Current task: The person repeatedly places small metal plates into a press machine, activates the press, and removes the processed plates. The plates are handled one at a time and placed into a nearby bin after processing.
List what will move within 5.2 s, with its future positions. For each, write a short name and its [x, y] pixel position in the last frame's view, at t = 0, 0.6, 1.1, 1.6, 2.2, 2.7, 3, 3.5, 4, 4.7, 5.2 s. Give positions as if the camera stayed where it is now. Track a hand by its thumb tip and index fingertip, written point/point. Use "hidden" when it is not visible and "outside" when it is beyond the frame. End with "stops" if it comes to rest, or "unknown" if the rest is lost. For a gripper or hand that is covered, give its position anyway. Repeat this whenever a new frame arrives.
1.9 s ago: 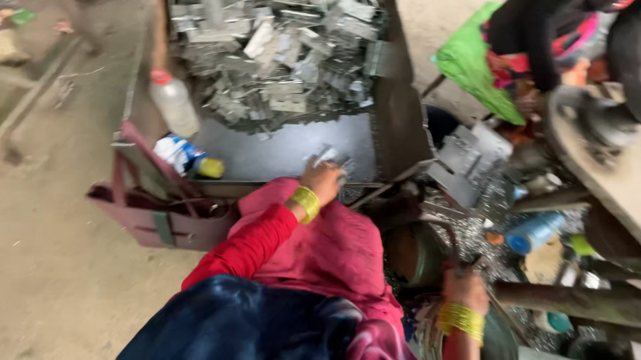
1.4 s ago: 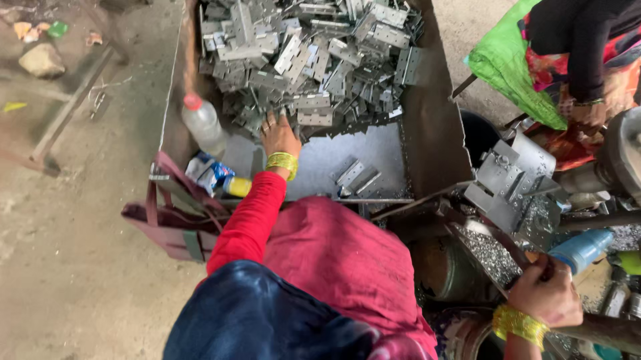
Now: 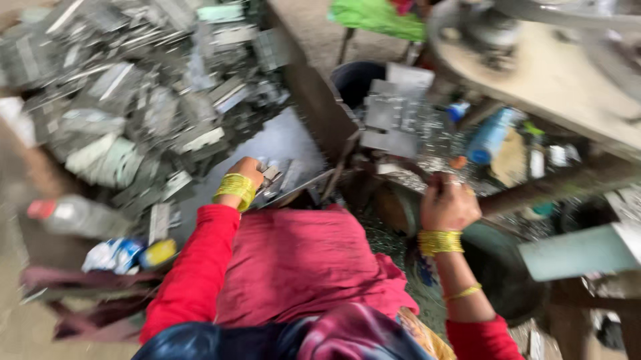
bent metal press lever: [409, 168] [407, 176] [406, 177] [401, 198] [394, 209] [396, 206] stops
small steel hinge: [268, 176] [386, 140] [391, 134] [392, 131] [392, 129] [393, 117] [395, 114] [396, 111] [394, 106] stops
left hand: [264, 173]/[263, 166] [391, 158]/[384, 143] [391, 156]/[384, 142] [394, 149]/[388, 133] [392, 148]/[386, 136] [394, 140]/[388, 129] [390, 140]/[387, 131] [388, 140]/[387, 126] [393, 131]/[392, 117] [388, 132]/[387, 117] [387, 129]/[385, 119]
right hand: [435, 177]/[442, 178] [414, 192]/[419, 191] [415, 201]/[420, 198] [402, 221]/[417, 218] [395, 231]/[406, 229] [395, 228]/[404, 225] [399, 222]/[409, 221] [395, 231]/[406, 231] [398, 232]/[402, 232] [397, 226]/[408, 225] [396, 227]/[407, 226]

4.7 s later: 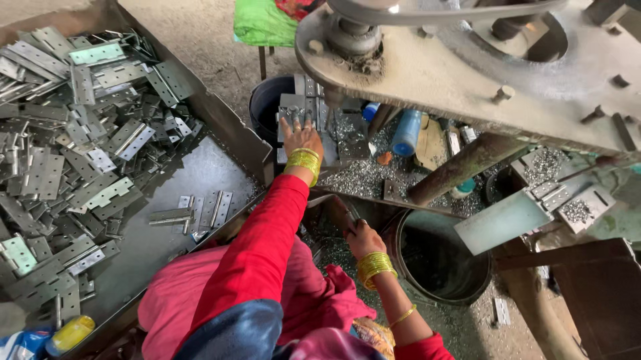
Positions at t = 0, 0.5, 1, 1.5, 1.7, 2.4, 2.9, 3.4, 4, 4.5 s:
bent metal press lever: [343, 208] [341, 209] [340, 199] [339, 200] [338, 215] [336, 191] [333, 185] [334, 190] stops
small steel hinge: [317, 113] [317, 113] [316, 114] [315, 114] [314, 113] [318, 152] [316, 142] [323, 151] [319, 151] [317, 147]
left hand: [316, 141]/[313, 126] [314, 139]/[311, 129] [313, 139]/[311, 132] [312, 138]/[310, 130] [310, 140]/[309, 133] [311, 178]/[312, 155] [313, 136]/[309, 124] [325, 161]/[324, 150] [329, 158]/[316, 152] [318, 159]/[313, 148]
right hand: [346, 230]/[357, 227] [345, 232]/[357, 228] [340, 222]/[358, 217] [340, 223]/[356, 219] [339, 236]/[351, 232] [342, 211]/[355, 205] [337, 199]/[350, 198] [336, 207]/[350, 201] stops

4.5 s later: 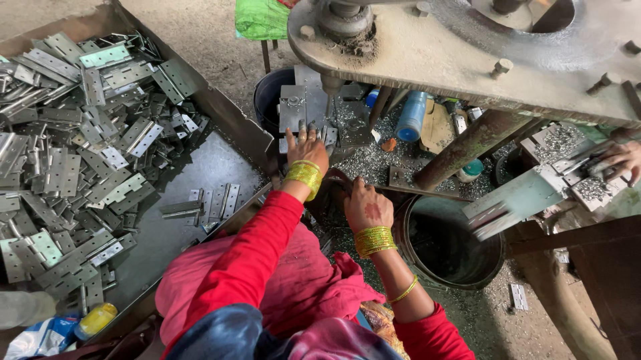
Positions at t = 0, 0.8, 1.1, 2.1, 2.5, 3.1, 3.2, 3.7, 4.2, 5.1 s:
bent metal press lever: [342, 178] [343, 179] [344, 178] [348, 186] [351, 190] [350, 196] [348, 198] [350, 201] [348, 190] [350, 195]
small steel hinge: [322, 137] [325, 136] [324, 134] [322, 120] [322, 117] [320, 111] stops
left hand: [323, 148]/[317, 138] [323, 149]/[319, 138] [325, 146]/[319, 133] [329, 135]/[317, 121] [324, 140]/[317, 125] [322, 128]/[318, 115] [323, 130]/[319, 115] [318, 139]/[313, 125] stops
right hand: [346, 197]/[360, 187] [349, 198]/[363, 190] [349, 199]/[363, 188] [357, 207]/[366, 205] [356, 213]/[365, 210] [356, 213]/[366, 212] [353, 221]/[364, 218] [350, 231]/[355, 224] [348, 210]/[366, 206] [355, 216]/[366, 212]

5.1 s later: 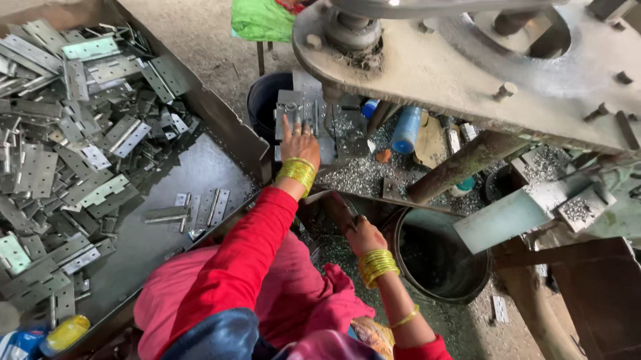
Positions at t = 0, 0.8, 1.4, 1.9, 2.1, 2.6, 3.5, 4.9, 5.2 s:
bent metal press lever: [342, 204] [352, 188] [340, 170] [334, 170] [332, 170] [336, 182] [341, 210] [344, 205] [342, 211]
small steel hinge: [314, 117] [298, 166] hidden hidden hidden hidden hidden hidden hidden
folded steel hinge: [164, 214] [164, 214] [170, 203] [203, 186] [298, 150] [317, 145] [318, 138] [315, 123] [315, 123]
left hand: [311, 145]/[309, 136] [298, 180]/[299, 163] [182, 196]/[182, 193] [202, 189]/[203, 181] [302, 157]/[294, 138] [332, 162]/[317, 148] [320, 158]/[311, 149] [317, 150]/[313, 139] [314, 152]/[311, 141]
right hand: [345, 226]/[356, 221] [365, 211]/[379, 207] [363, 170]/[372, 172] [349, 172]/[359, 171] [344, 174]/[354, 177] [339, 210]/[353, 198] [343, 232]/[352, 229] [344, 223]/[356, 219] [342, 231]/[351, 230]

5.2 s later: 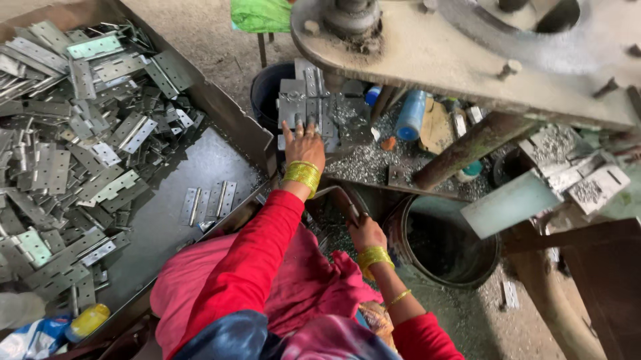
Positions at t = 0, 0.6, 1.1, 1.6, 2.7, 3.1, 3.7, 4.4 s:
bent metal press lever: [348, 201] [345, 202] [347, 194] [348, 192] [335, 169] stops
folded steel hinge: [317, 112] [317, 106] [318, 101] [318, 101] [316, 138] [317, 132] [328, 119] [320, 134]
left hand: [318, 142]/[315, 132] [319, 134]/[314, 121] [316, 126]/[313, 116] [319, 127]/[315, 116] [315, 151]/[312, 136] [327, 142]/[315, 131] [337, 127]/[337, 114] [326, 154]/[318, 137]
right hand: [348, 220]/[358, 219] [348, 223]/[359, 220] [347, 217]/[361, 215] [353, 216]/[366, 209] [345, 185]/[355, 183] [346, 186]/[358, 182] [349, 182]/[355, 180] [341, 196]/[357, 182]

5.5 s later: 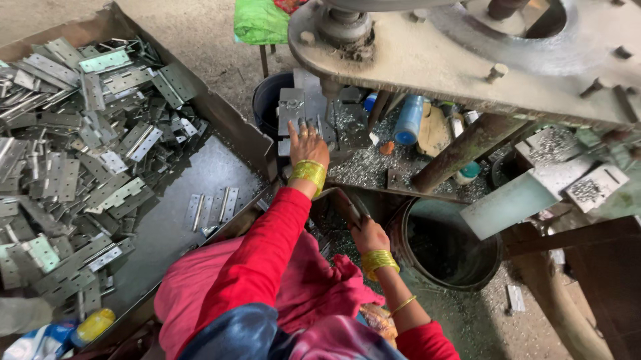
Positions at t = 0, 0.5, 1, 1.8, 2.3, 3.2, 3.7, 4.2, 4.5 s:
bent metal press lever: [348, 203] [349, 200] [347, 190] [348, 204] [345, 203] [355, 199] [354, 153] [356, 157] [359, 156]
folded steel hinge: [319, 130] [319, 130] [319, 130] [318, 120] [316, 114] [318, 131] hidden hidden hidden
long steel hinge: [73, 260] [73, 260] [73, 260] [73, 260] [73, 260] [73, 260] [73, 260] [94, 262] [139, 245]
left hand: [322, 144]/[315, 133] [320, 147]/[314, 140] [322, 148]/[316, 144] [318, 141]/[313, 129] [313, 140]/[312, 132] [319, 154]/[323, 138] [169, 233]/[154, 223] [126, 237]/[121, 231] [190, 234]/[177, 217]
right hand: [351, 223]/[360, 221] [352, 219]/[362, 217] [352, 207]/[365, 206] [348, 224]/[359, 223] [349, 227]/[359, 224] [361, 225]/[368, 223] [376, 146]/[381, 147] [385, 154]/[385, 152] [389, 156]/[390, 157]

